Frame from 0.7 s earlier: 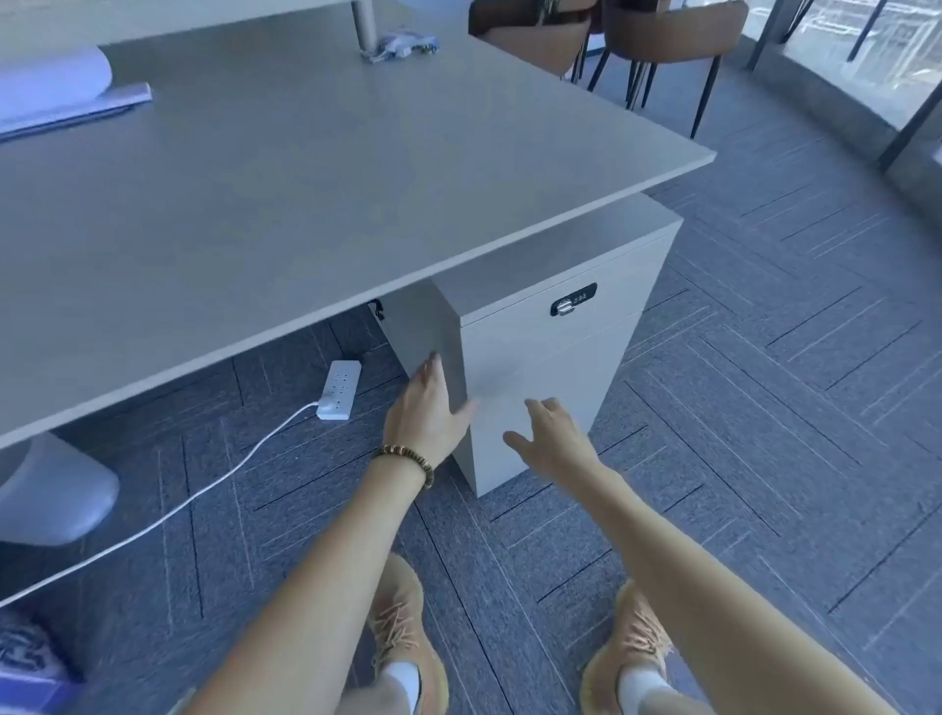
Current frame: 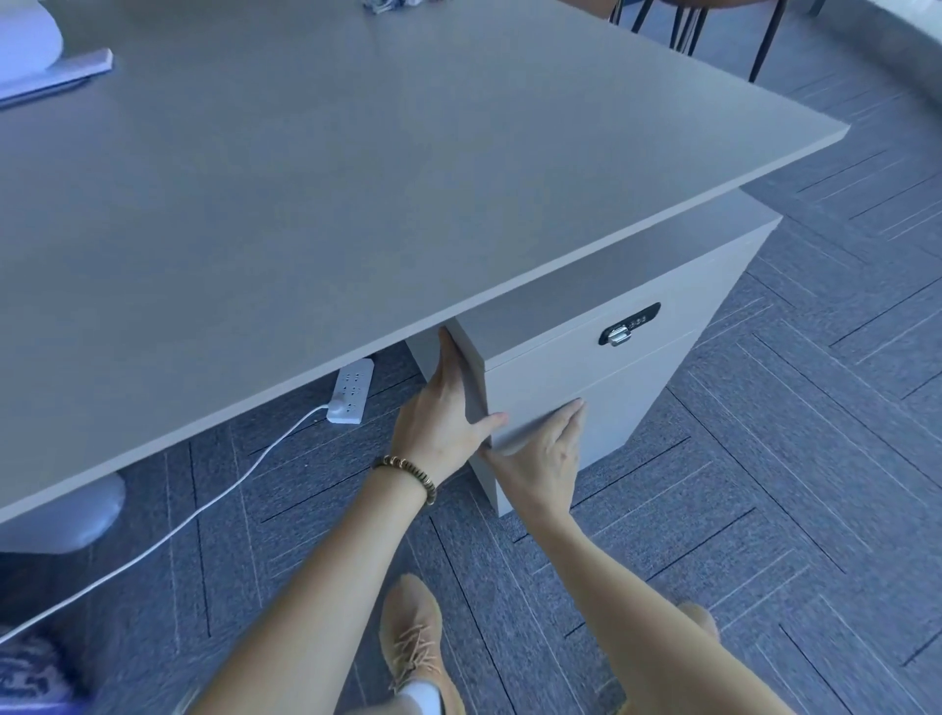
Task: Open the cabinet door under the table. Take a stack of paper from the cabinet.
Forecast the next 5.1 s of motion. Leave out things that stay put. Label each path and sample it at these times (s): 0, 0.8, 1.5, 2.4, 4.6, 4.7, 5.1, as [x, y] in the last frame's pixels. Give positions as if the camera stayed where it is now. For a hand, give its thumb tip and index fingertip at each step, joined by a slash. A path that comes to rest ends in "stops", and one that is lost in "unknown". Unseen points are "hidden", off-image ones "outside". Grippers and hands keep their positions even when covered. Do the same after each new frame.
grey cabinet door: [589, 417] [677, 483] [778, 468] stops
stack of white paper: hidden [544, 425] [544, 425] [544, 425] [615, 503] [636, 514] outside
left hand: [501, 415]/[441, 319] [517, 477]/[475, 402] [578, 511]/[560, 469] [542, 455]/[524, 441] unknown
right hand: [478, 439]/[580, 405] [729, 619]/[724, 578] [835, 562]/[862, 510] [584, 447]/[589, 436] [661, 511]/[656, 507] [697, 524]/[691, 518] outside

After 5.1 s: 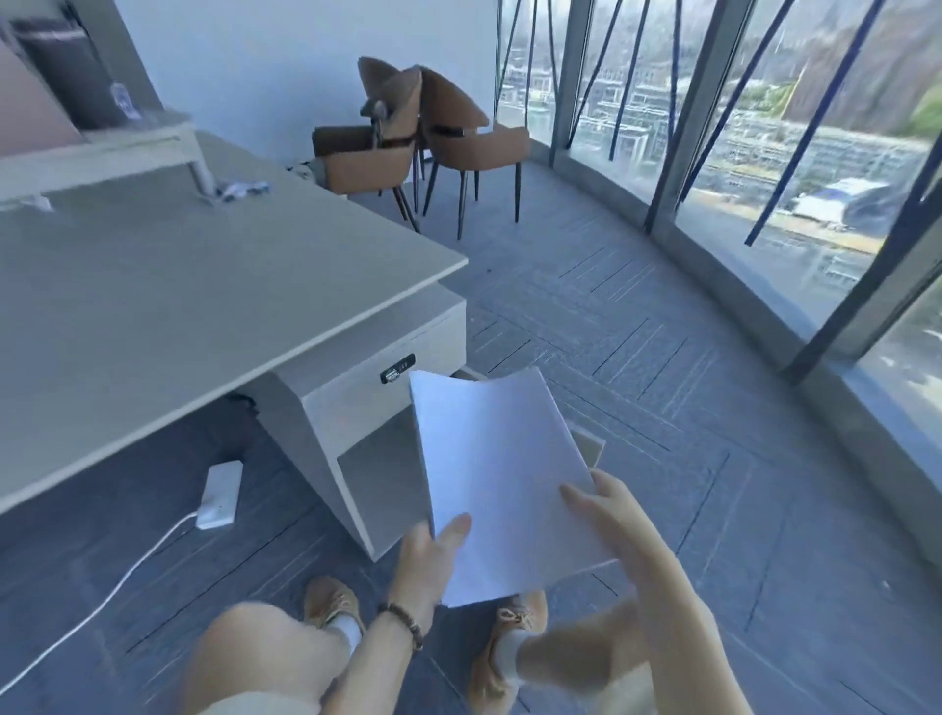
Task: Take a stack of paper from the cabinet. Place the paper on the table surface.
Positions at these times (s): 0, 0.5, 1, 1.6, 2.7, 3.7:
stack of white paper: [505, 484] [330, 344] [179, 259] [135, 182] [144, 199] [274, 228]
left hand: [470, 511]/[468, 522] [261, 450]/[255, 390] [125, 321]/[106, 275] [102, 261]/[55, 251] [128, 258]/[127, 255] [229, 237]/[226, 244]
right hand: [561, 490]/[556, 491] [470, 359]/[457, 364] [287, 271]/[262, 258] [250, 246]/[247, 236] [218, 197]/[239, 214] [313, 213]/[327, 217]

